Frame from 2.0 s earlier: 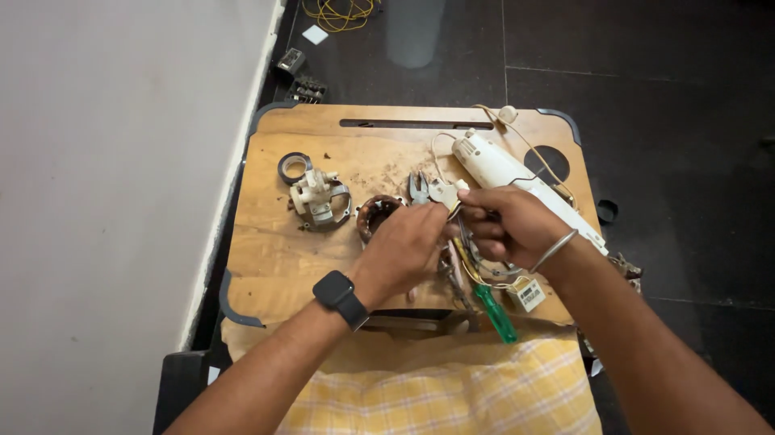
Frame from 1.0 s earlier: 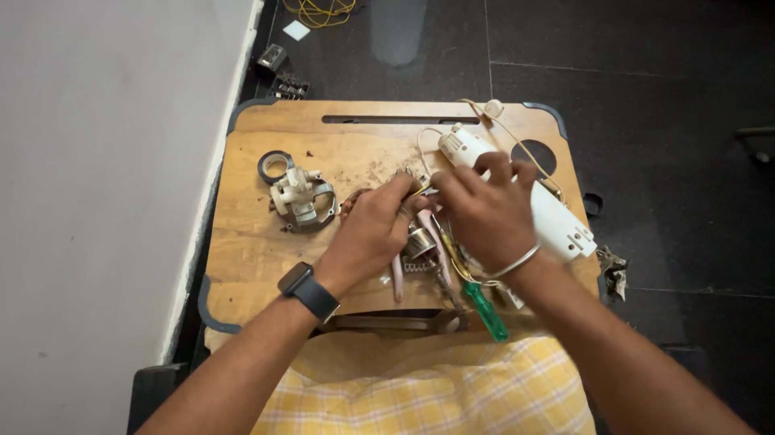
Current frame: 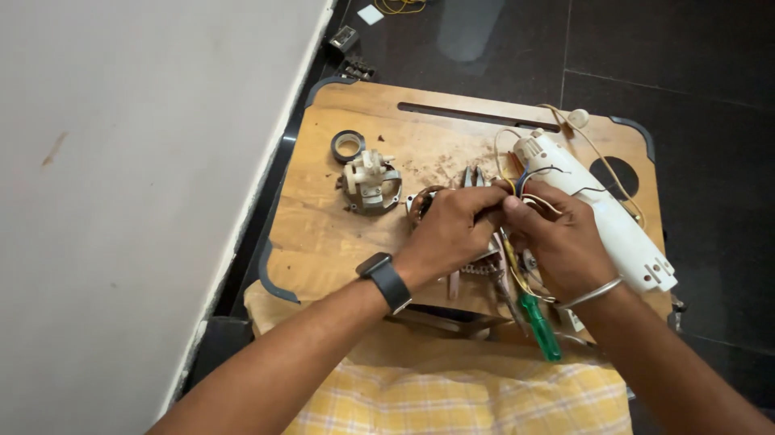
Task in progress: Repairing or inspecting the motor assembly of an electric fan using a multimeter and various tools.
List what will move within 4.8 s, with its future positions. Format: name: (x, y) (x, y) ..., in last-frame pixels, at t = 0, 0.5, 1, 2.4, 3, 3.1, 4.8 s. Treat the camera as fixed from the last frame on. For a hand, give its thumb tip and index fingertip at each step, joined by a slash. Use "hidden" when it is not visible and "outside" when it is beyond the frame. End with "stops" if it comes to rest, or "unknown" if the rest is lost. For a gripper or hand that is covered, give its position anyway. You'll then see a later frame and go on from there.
copper-wound stator with lead wires: (429, 209) (426, 207) (423, 204) (427, 207) (416, 218) hidden (446, 230)
left hand: (501, 211)/(508, 201) (481, 213)/(503, 215) (495, 206)/(507, 209) (495, 216)/(514, 210) (490, 192)/(485, 204) (491, 192)/(481, 203) (318, 285)/(322, 277)
right hand: (508, 204)/(498, 197) (508, 209)/(514, 210) (555, 237)/(559, 230) (587, 152)/(554, 176) (627, 145)/(619, 148) (644, 142)/(634, 146) unknown

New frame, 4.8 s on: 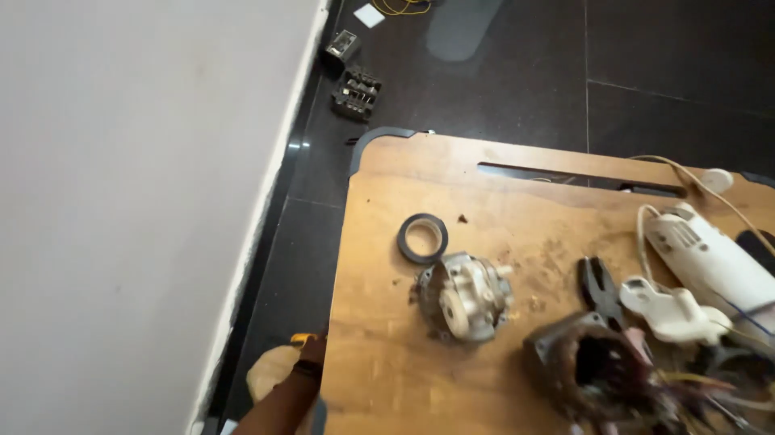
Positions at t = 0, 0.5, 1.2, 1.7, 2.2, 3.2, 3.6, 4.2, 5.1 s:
yellow digital multimeter: (300, 340) (280, 352) (238, 380) (124, 390) (465, 406) (443, 315) (467, 305) (478, 305) (478, 305)
black test probe with lead: hidden hidden hidden outside outside (494, 429) (494, 429) (511, 431) outside
black electrical tape roll: (423, 238) (423, 238) (423, 238) (423, 238) (423, 238) (495, 224) (502, 218) stops
motor end cover with white gearbox: (465, 298) (465, 298) (465, 298) (465, 298) (465, 298) (519, 269) (544, 293) (549, 269) (549, 269)
left hand: (340, 346)/(343, 335) (327, 359)/(325, 345) (248, 403)/(223, 371) (187, 385)/(118, 353) (515, 380)/(470, 334) (466, 303)/(442, 286) (489, 298)/(438, 280) (450, 284)/(440, 277) outside

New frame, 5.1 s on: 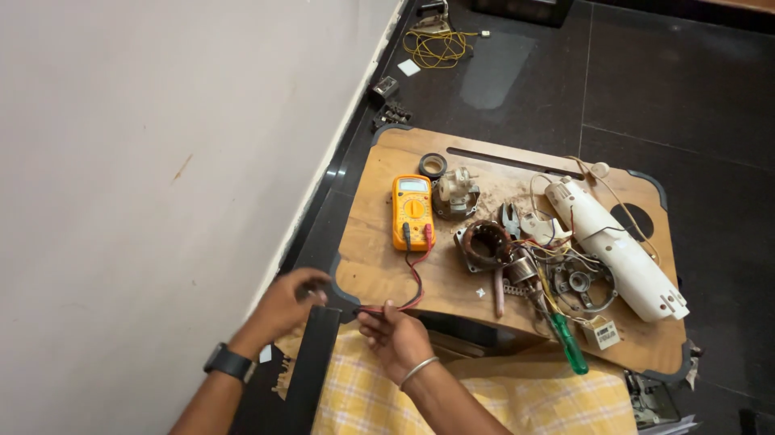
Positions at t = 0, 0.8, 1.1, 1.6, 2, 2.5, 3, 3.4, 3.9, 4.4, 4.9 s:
red test probe with lead: (378, 311) (240, 241) (345, 216) (546, 167) (540, 183) (530, 189) stops
black test probe with lead: (383, 309) (232, 238) (344, 212) (559, 161) (552, 178) (538, 184) stops
left hand: (326, 292)/(328, 276) (239, 247)/(225, 246) (398, 284)/(386, 253) (511, 303)/(513, 283) (419, 190)/(419, 184) (408, 192)/(405, 187) (412, 200)/(404, 196) (414, 201)/(403, 196) (413, 200)/(405, 194) (410, 200)/(408, 190) (405, 176)/(385, 185)
right hand: (389, 302)/(371, 312) (449, 261)/(440, 286) (460, 223)/(440, 256) (533, 190)/(519, 202) (539, 201)/(526, 213) (530, 207)/(519, 219) stops

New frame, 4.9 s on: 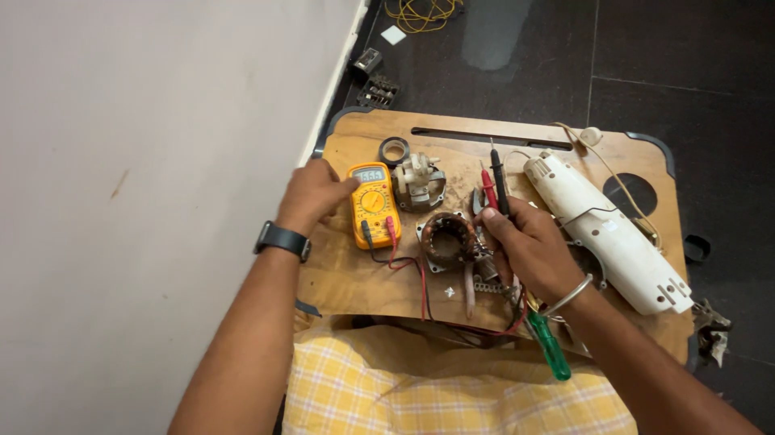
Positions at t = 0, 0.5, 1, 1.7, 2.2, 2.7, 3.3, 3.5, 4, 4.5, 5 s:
yellow digital multimeter: (374, 205) (376, 207) (381, 237) (380, 226) (379, 225) (379, 220) (380, 220) (380, 222) (378, 223) (382, 219) (382, 213)
red test probe with lead: (489, 188) (483, 194) (481, 192) (480, 196) (479, 196) (478, 196) (479, 195) (478, 198) (480, 195) (392, 234) (382, 222)
black test probe with lead: (499, 180) (493, 185) (490, 184) (488, 189) (488, 188) (488, 187) (487, 186) (486, 189) (488, 188) (399, 232) (387, 216)
left hand: (358, 182)/(339, 192) (398, 210)/(340, 178) (391, 229)/(364, 223) (398, 230)/(356, 207) (371, 216)/(365, 215) (382, 217)/(368, 221) (379, 211)/(367, 218) (380, 210)/(368, 216) (359, 203)/(353, 207) (373, 245)/(362, 224) (371, 250)/(368, 232)
right hand: (487, 213)/(481, 228) (483, 215)/(484, 235) (480, 215)/(481, 234) (479, 219)/(481, 235) (481, 218)/(482, 234) (478, 219)/(480, 237) (478, 218)/(484, 237) (477, 219)/(484, 239) (479, 218)/(483, 234) (393, 259)/(400, 251) (387, 238)/(402, 234)

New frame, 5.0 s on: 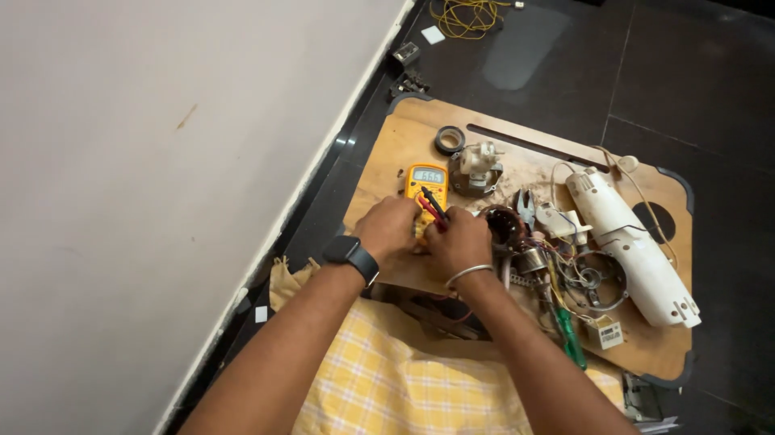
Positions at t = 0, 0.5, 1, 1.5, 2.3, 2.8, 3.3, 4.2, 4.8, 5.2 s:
red test probe with lead: (429, 209) (426, 212) (426, 177) (426, 135) (431, 217) (427, 215) (429, 202) (443, 184) (502, 221) (511, 213)
black test probe with lead: (435, 204) (427, 202) (431, 215) (424, 130) (431, 212) (428, 210) (427, 193) (447, 176) (520, 231) (544, 222)
left hand: (414, 234)/(413, 216) (413, 224)/(418, 217) (412, 219)/(414, 215) (423, 237)/(417, 214) (417, 239)/(416, 220) (417, 255)/(413, 220) (416, 257)/(411, 220) (423, 249)/(416, 224) (511, 228)/(504, 239) (509, 218)/(513, 205)
right hand: (432, 225)/(445, 224) (427, 224)/(443, 225) (423, 233)/(438, 229) (439, 182)/(447, 175) (431, 232)/(450, 231) (431, 231)/(445, 233) (427, 232)/(453, 214) (436, 211)/(457, 217) (519, 252)/(500, 260) (547, 239)/(543, 230)

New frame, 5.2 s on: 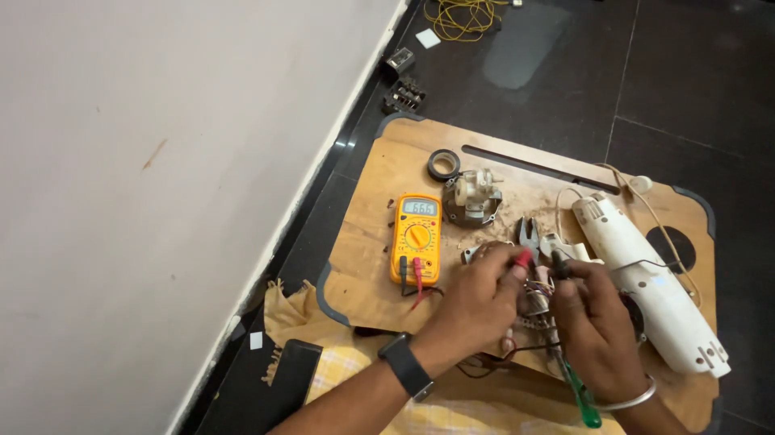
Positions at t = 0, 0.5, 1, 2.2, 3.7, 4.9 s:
red test probe with lead: (522, 259) (528, 272) (520, 288) (533, 335) (532, 286) (535, 288)
black test probe with lead: (559, 265) (540, 284) hidden hidden (568, 301) hidden
left hand: (521, 267)/(525, 247) (527, 272)/(531, 277) (526, 283)/(521, 284) (553, 335)/(548, 334) (537, 282)/(536, 281) (540, 278)/(530, 284)
right hand: (564, 286)/(558, 273) (546, 299)/(539, 293) (554, 247)/(549, 237) (430, 258)/(411, 257) (570, 311)/(555, 294) (573, 302)/(565, 309)

